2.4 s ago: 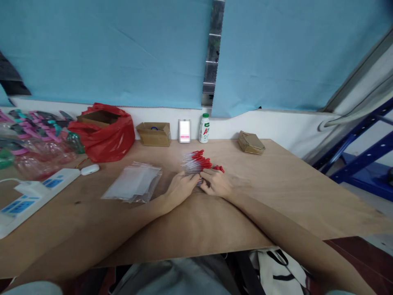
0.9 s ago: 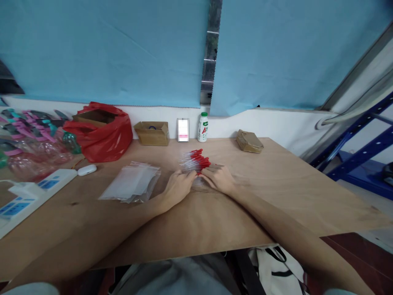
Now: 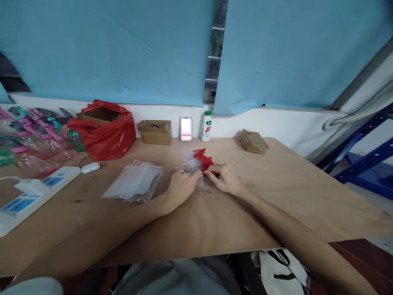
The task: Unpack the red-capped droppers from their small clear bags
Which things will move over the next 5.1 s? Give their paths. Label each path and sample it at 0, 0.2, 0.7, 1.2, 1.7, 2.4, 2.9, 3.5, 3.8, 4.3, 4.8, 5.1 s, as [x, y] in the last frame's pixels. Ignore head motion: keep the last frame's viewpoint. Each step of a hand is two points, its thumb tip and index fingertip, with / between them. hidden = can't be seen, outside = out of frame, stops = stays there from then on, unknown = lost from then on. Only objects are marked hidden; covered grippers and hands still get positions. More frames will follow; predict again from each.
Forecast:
left hand: [198, 176]/[197, 178] [199, 174]/[198, 177] [203, 170]/[203, 179] [196, 173]/[196, 178] [199, 177]/[200, 178] [201, 179]/[200, 179] [199, 178]/[201, 178] [200, 174]/[201, 165] [200, 173]/[201, 173] [199, 177]/[202, 178] stops
right hand: [205, 172]/[211, 181] [206, 171]/[209, 179] [208, 165]/[208, 176] [231, 150]/[230, 150] [224, 164]/[222, 162] [220, 167]/[219, 166] [212, 170]/[211, 169] [213, 170]/[212, 170] [211, 173]/[208, 171] [207, 176]/[208, 176] [208, 179]/[208, 179] [209, 178]/[208, 179]

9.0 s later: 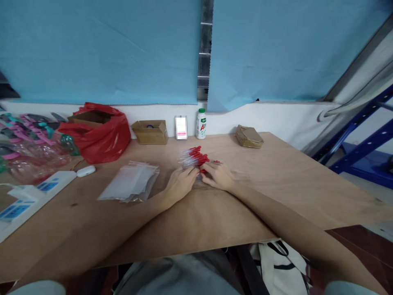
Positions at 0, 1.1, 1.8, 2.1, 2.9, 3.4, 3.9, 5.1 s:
left hand: [196, 174]/[197, 175] [197, 173]/[197, 175] [196, 171]/[198, 173] [196, 171]/[199, 174] [198, 167]/[200, 171] [189, 169]/[190, 171] [195, 172]/[195, 173] [195, 171]/[197, 169]
right hand: [202, 174]/[202, 173] [204, 174]/[203, 174] [205, 166]/[206, 175] [204, 164]/[209, 174] [206, 157]/[209, 170] [239, 139]/[234, 145] [226, 158]/[222, 158] [205, 170]/[205, 167]

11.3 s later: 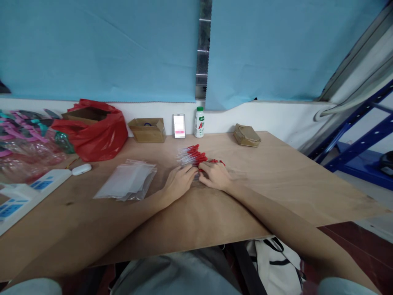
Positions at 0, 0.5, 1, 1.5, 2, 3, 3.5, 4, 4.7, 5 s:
right hand: [200, 174]/[201, 174] [201, 174]/[201, 175] [200, 170]/[200, 173] [204, 169]/[210, 177] [202, 165]/[205, 172] [211, 157]/[212, 163] [218, 158]/[217, 156] [218, 158]/[216, 159] [221, 160]/[216, 158] [220, 162]/[218, 159]

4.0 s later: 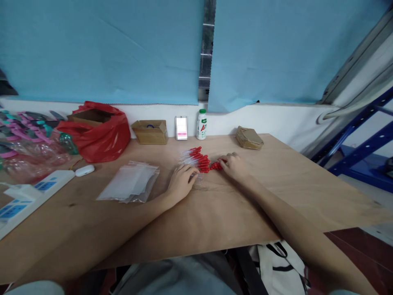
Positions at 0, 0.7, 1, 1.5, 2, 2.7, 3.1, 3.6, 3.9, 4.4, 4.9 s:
left hand: [196, 175]/[199, 175] [194, 175]/[199, 175] [194, 174]/[199, 175] [193, 173]/[198, 170] [193, 172]/[197, 166] [193, 171]/[196, 162] [194, 171]/[196, 173] [198, 175]/[198, 179] [198, 175]/[200, 180] [196, 173]/[197, 174] [197, 173]/[199, 175]
right hand: [220, 161]/[219, 161] [224, 163]/[219, 160] [223, 164]/[220, 161] [208, 166]/[207, 160] [206, 164]/[203, 157] [205, 164]/[200, 161] [202, 170]/[198, 166] [202, 176]/[202, 177] [203, 175]/[203, 178] [204, 172]/[201, 170] [201, 174]/[202, 173]

